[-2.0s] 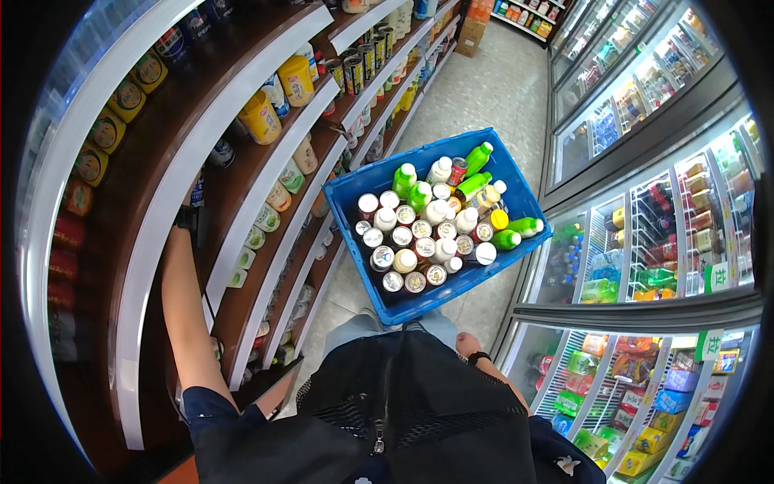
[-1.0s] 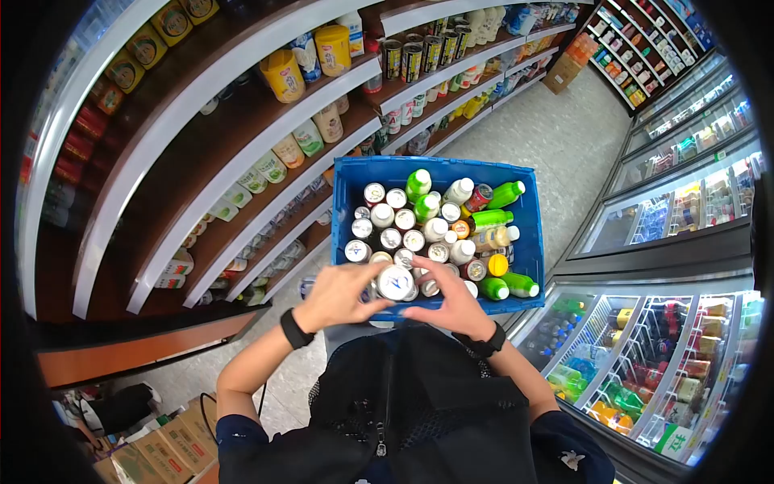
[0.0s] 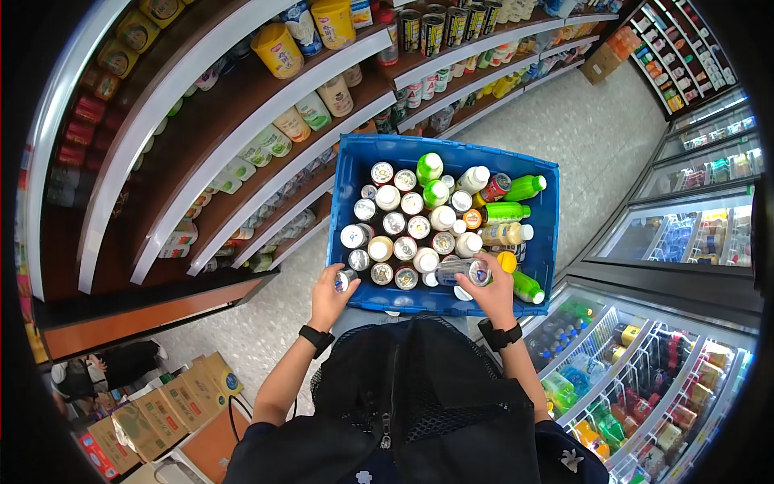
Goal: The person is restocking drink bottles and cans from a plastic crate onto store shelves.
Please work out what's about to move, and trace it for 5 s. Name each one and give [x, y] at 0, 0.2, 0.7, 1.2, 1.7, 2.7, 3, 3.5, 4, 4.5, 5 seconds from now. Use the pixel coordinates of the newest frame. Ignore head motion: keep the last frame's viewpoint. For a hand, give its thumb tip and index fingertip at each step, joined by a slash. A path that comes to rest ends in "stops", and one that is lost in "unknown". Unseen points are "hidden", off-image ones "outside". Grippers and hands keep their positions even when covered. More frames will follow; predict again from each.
silver-topped blue drink can: [464, 272] [460, 275] [448, 277] [457, 281] [480, 270] [489, 203] [485, 197] [479, 198] [485, 201] [480, 218] [484, 234]
silver-topped blue drink can: [345, 280] [347, 279] [362, 283] [366, 290] [377, 285] [383, 281] [380, 282] [381, 280] [384, 281] [383, 282] [389, 285]
left hand: [358, 279]/[341, 262] [359, 278]/[341, 263] [376, 288]/[363, 269] [377, 298]/[369, 276] [379, 301]/[374, 276] [384, 298]/[381, 273] [380, 304]/[375, 279] [384, 299]/[378, 275] [389, 299]/[382, 274] [388, 299]/[381, 272] [391, 300]/[389, 273]
right hand: [458, 274]/[477, 254] [453, 274]/[471, 255] [440, 281]/[459, 260] [446, 287]/[464, 266] [471, 279]/[490, 262] [482, 204]/[496, 190] [476, 195]/[491, 182] [475, 196]/[486, 178] [483, 205]/[493, 186] [481, 221]/[491, 201] [503, 230]/[509, 223]

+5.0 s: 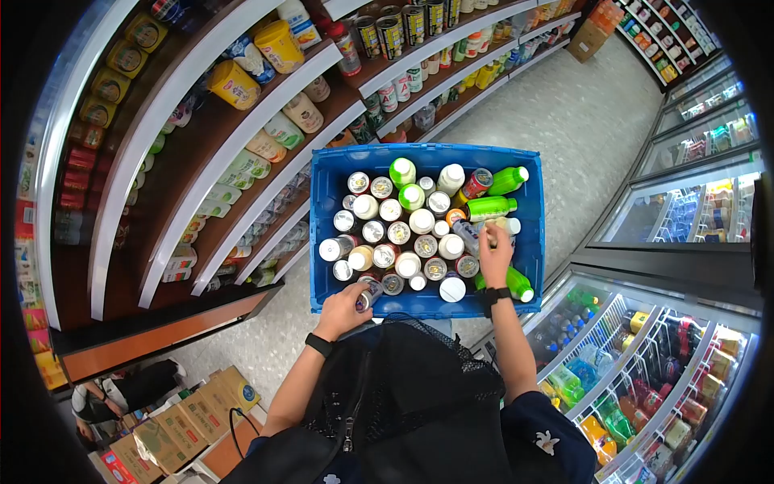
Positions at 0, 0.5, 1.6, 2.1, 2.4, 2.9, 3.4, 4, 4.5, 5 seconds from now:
silver-topped blue drink can: [368, 295] [389, 293] [422, 295] [429, 298] [428, 298] [422, 286] [397, 299] [391, 298] [423, 286] [442, 266]
left hand: [370, 309]/[367, 284] [390, 307]/[393, 280] [422, 304]/[433, 281] [427, 309]/[440, 285] [428, 311]/[442, 285] [428, 297]/[424, 269] [401, 312]/[401, 283] [397, 313]/[395, 283] [422, 297]/[430, 270] [433, 277]/[451, 261]
right hand: [480, 231]/[486, 223] [454, 281]/[456, 274] [437, 290]/[459, 276] [442, 288]/[464, 282] [448, 290]/[464, 278] [447, 287]/[456, 275] [427, 284]/[436, 253] [433, 281]/[434, 272] [461, 293]/[468, 284] [473, 295]/[473, 293]

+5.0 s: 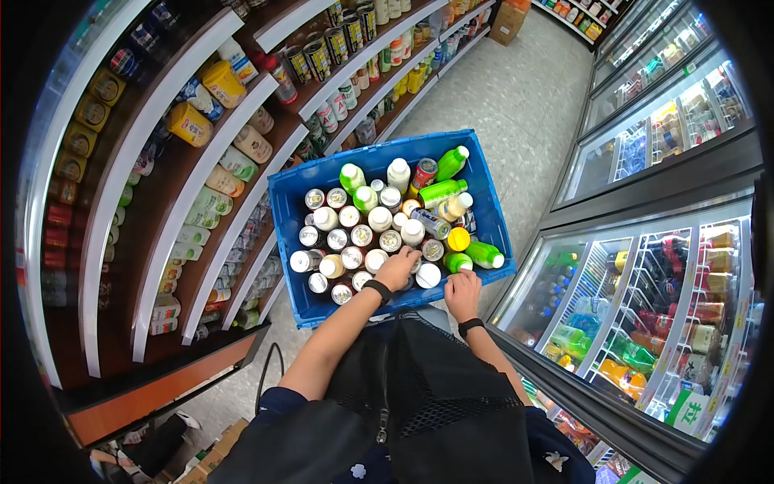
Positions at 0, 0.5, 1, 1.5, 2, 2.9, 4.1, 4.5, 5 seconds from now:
silver-topped blue drink can: [412, 259] [413, 257] [399, 284] stops
white-capped beige drink bottle: hidden hidden hidden hidden hidden hidden hidden [112, 232] [172, 274]
left hand: [407, 271]/[419, 251] [417, 277]/[413, 253] [257, 288]/[252, 275] [140, 191]/[133, 185] unknown
right hand: [449, 278]/[449, 276] [447, 283]/[447, 281] [414, 247]/[417, 236] unknown

